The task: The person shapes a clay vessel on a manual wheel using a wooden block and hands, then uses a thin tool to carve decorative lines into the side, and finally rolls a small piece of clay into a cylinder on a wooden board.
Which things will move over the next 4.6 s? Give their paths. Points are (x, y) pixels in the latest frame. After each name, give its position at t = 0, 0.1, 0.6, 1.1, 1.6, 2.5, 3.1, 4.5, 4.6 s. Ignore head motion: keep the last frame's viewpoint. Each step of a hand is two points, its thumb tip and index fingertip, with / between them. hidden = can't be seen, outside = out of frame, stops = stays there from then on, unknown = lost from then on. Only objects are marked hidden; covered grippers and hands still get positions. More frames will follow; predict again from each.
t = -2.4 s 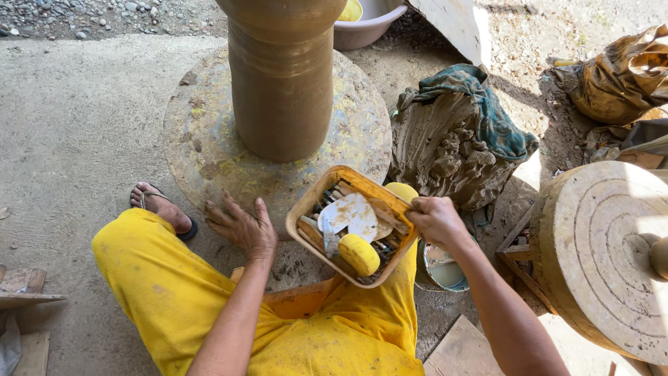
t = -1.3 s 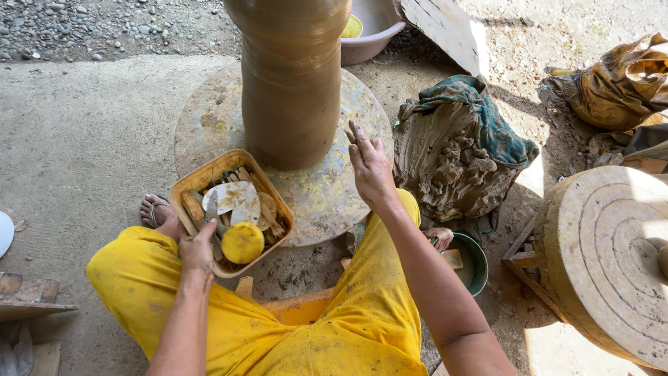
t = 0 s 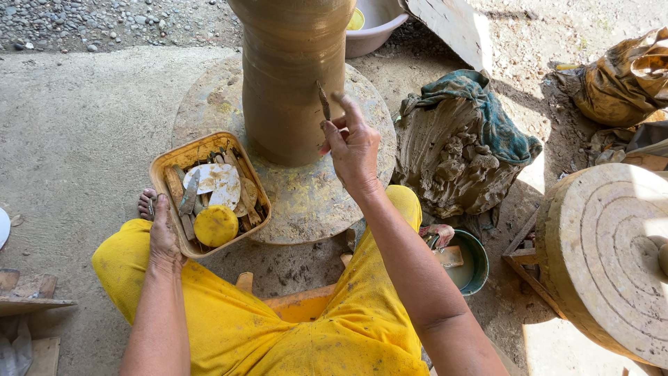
thin carving tool: (327, 111) (334, 146) (358, 150) (340, 117) (331, 97) (325, 96) (326, 119) (336, 98) (333, 97)
right hand: (326, 124)/(329, 104) (324, 129)/(324, 109) (345, 138)/(338, 145) (336, 125)/(339, 104) (338, 112)/(335, 89) (329, 116)/(326, 89) (330, 132)/(328, 110) (341, 113)/(338, 93) (338, 112)/(336, 91)

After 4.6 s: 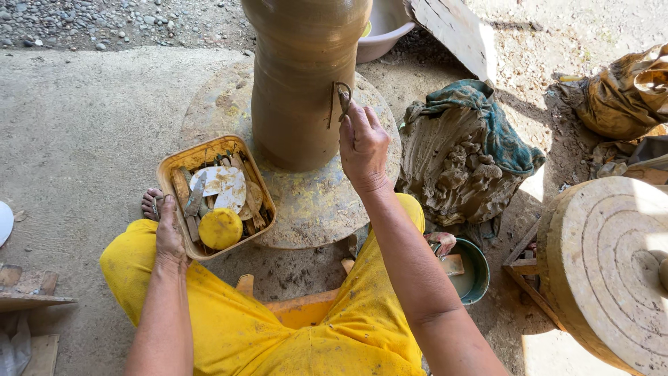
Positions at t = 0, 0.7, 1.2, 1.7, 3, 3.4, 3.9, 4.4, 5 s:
orange plastic tray of pottery tools: (217, 197) (217, 196) (216, 195) (217, 196) (236, 223) (221, 211) (266, 230) (301, 259) (274, 242)
thin carving tool: (343, 102) (342, 111) (339, 123) (337, 137) (380, 125) (497, 98) (427, 70) (350, 167) (342, 146)
left hand: (169, 198)/(183, 187) (170, 198)/(179, 187) (169, 196)/(186, 187) (171, 196)/(188, 185) (200, 246)/(189, 232) (186, 235)/(173, 224) (230, 243)/(223, 229) (252, 264)/(252, 248) (229, 254)/(227, 240)
right hand: (348, 117)/(346, 97) (344, 124)/(343, 115) (341, 139)/(339, 131) (340, 150)/(339, 139) (380, 133)/(377, 112) (440, 94)/(447, 116) (431, 78)/(426, 67) (352, 148)/(351, 145) (340, 152)/(341, 145)

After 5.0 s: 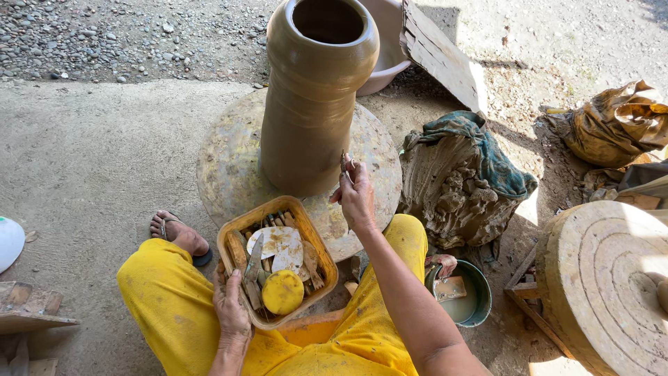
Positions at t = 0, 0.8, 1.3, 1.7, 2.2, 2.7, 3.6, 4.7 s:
orange plastic tray of pottery tools: (277, 261) (290, 268) (293, 269) (293, 269) (290, 270) stops
thin carving tool: (344, 169) (331, 150) (333, 140) (332, 140) (329, 141) (328, 157) (342, 156) (334, 154)
left hand: (233, 272)/(231, 258) (246, 275)/(244, 261) (249, 275)/(246, 260) (250, 274)/(247, 259) (247, 278)/(244, 262) stops
right hand: (342, 174)/(343, 168) (332, 159)/(333, 158) (334, 148)/(335, 146) (333, 151)/(337, 136) (332, 153)/(330, 148) (328, 170)/(329, 166) (343, 166)/(341, 169) (336, 166)/(336, 160)

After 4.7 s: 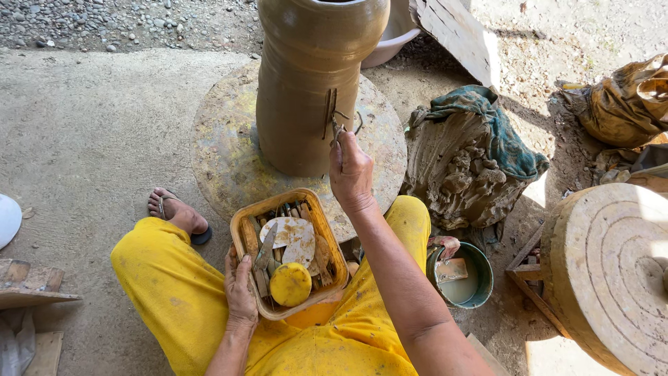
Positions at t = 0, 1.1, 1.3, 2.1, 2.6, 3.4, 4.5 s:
orange plastic tray of pottery tools: (288, 253) (287, 249) (287, 248) (279, 250) (267, 254) (334, 252) (260, 256)
thin carving tool: (336, 132) (332, 149) (330, 152) (352, 197) (413, 209) hidden (246, 289)
left hand: (245, 258)/(242, 243) (243, 256)/(240, 242) (241, 254)/(240, 242) (230, 264)/(232, 247) (225, 266)/(222, 251) (287, 255)/(293, 241) (205, 276)/(203, 255)
right hand: (337, 144)/(338, 138) (332, 163)/(332, 154) (331, 162)/(332, 154) (354, 202)/(349, 184) (402, 201)/(396, 185) (392, 267)/(383, 241) (334, 176)/(347, 146)

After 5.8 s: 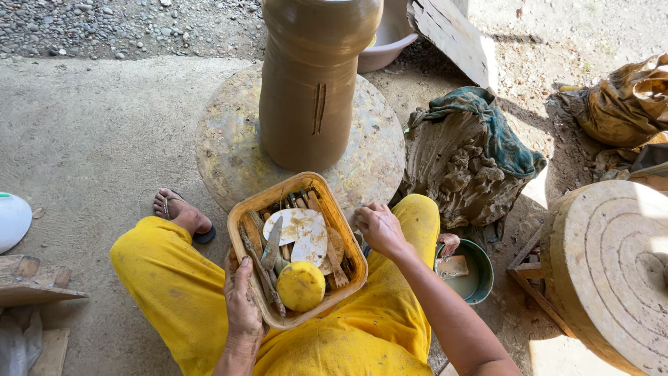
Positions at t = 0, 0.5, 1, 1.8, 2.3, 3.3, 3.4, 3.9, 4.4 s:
orange plastic tray of pottery tools: (296, 250) (300, 248) (308, 249) (331, 256) (304, 252) (298, 242) (296, 240) (279, 239) (281, 236)
thin carving tool: (261, 270) (261, 270) (261, 270) (297, 260) (315, 245) (384, 165) (381, 168) (363, 178) (341, 165)
left hand: (243, 262)/(246, 245) (249, 260)/(252, 245) (260, 258)/(259, 242) (287, 260)/(280, 239) (260, 256)/(256, 243) (254, 238)/(257, 231) (251, 235)/(255, 228) (237, 231)/(246, 227) (240, 231)/(244, 224)
right hand: (358, 222)/(356, 217) (369, 218)/(353, 218) (439, 237)/(437, 229) (298, 268)/(300, 253) (316, 244)/(313, 217) (383, 174)/(379, 171) (381, 177)/(376, 174) (363, 184)/(359, 180) (343, 181)/(344, 154)

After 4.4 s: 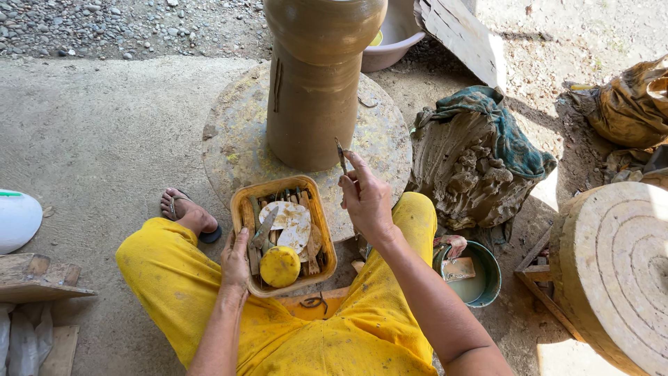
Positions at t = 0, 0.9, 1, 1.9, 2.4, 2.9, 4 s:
orange plastic tray of pottery tools: (283, 235) (296, 244) (292, 242) (306, 246) stops
thin carving tool: (342, 163) (320, 105) (320, 102) (324, 102) (324, 109) (322, 130) (326, 98)
left hand: (243, 230)/(247, 223) (254, 248)/(255, 234) (251, 246)/(250, 233) (272, 250)/(255, 231) stops
right hand: (344, 179)/(346, 153) (324, 137)/(324, 106) (324, 136)/(325, 105) (324, 128)/(325, 102) (323, 135)/(324, 110) (322, 156)/(323, 132) (330, 130)/(329, 100)

